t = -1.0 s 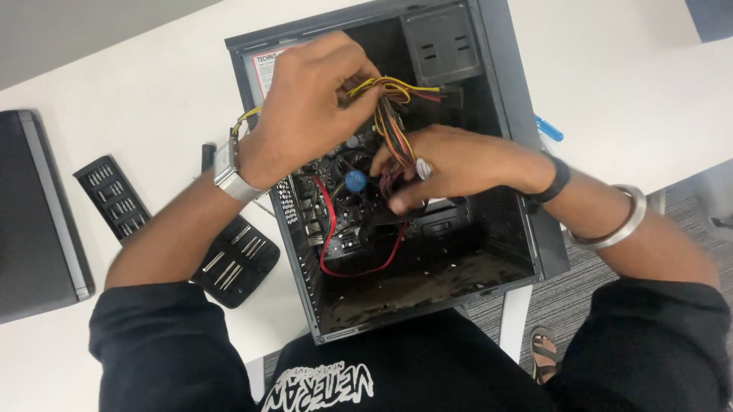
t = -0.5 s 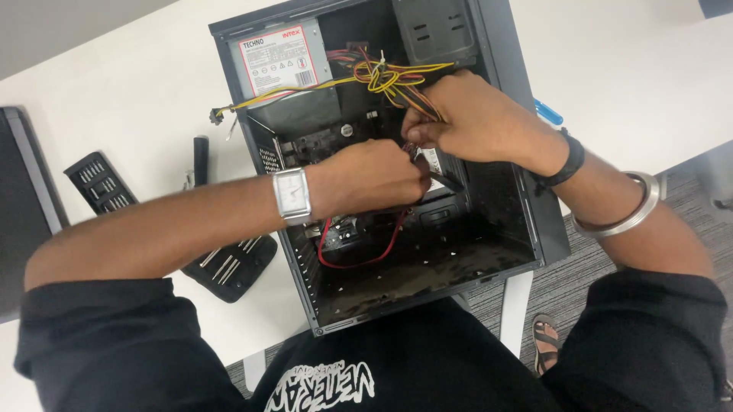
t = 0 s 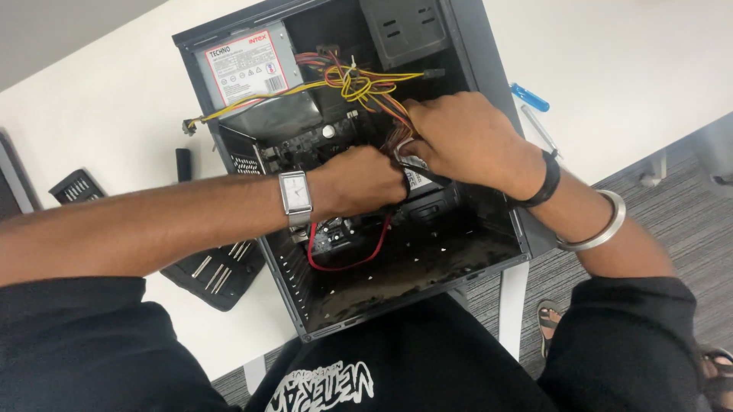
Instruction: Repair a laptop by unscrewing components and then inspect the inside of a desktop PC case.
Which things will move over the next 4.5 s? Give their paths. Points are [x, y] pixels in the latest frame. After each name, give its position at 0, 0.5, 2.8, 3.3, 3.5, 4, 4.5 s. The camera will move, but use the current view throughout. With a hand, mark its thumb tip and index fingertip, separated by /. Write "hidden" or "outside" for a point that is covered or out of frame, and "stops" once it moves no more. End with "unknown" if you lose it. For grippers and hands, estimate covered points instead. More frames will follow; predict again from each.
bundle of multicolored power supply wires: [369, 92] [384, 51] outside [320, 16] [323, 25] [307, 28] hidden
flat black ribbon cable: [428, 175] [428, 175] [428, 175] [428, 175] [428, 175] [355, 122] [340, 150]
left hand: [376, 194]/[373, 191] [381, 166]/[380, 156] unknown
right hand: [414, 143]/[420, 123] [419, 129]/[410, 120] [341, 65]/[346, 43] unknown

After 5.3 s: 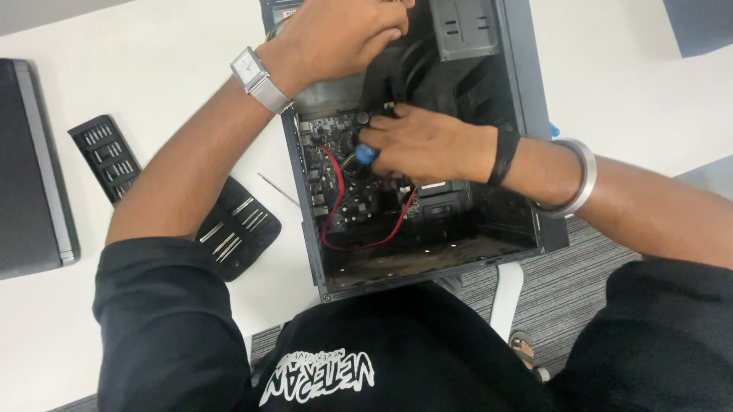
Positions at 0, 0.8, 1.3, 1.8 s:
flat black ribbon cable: [391, 103] [435, 161] stops
left hand: [399, 36]/[396, 29] [404, 39]/[403, 42] [397, 40]/[398, 42] [396, 35]/[398, 40]
right hand: [401, 173]/[388, 173] outside unknown

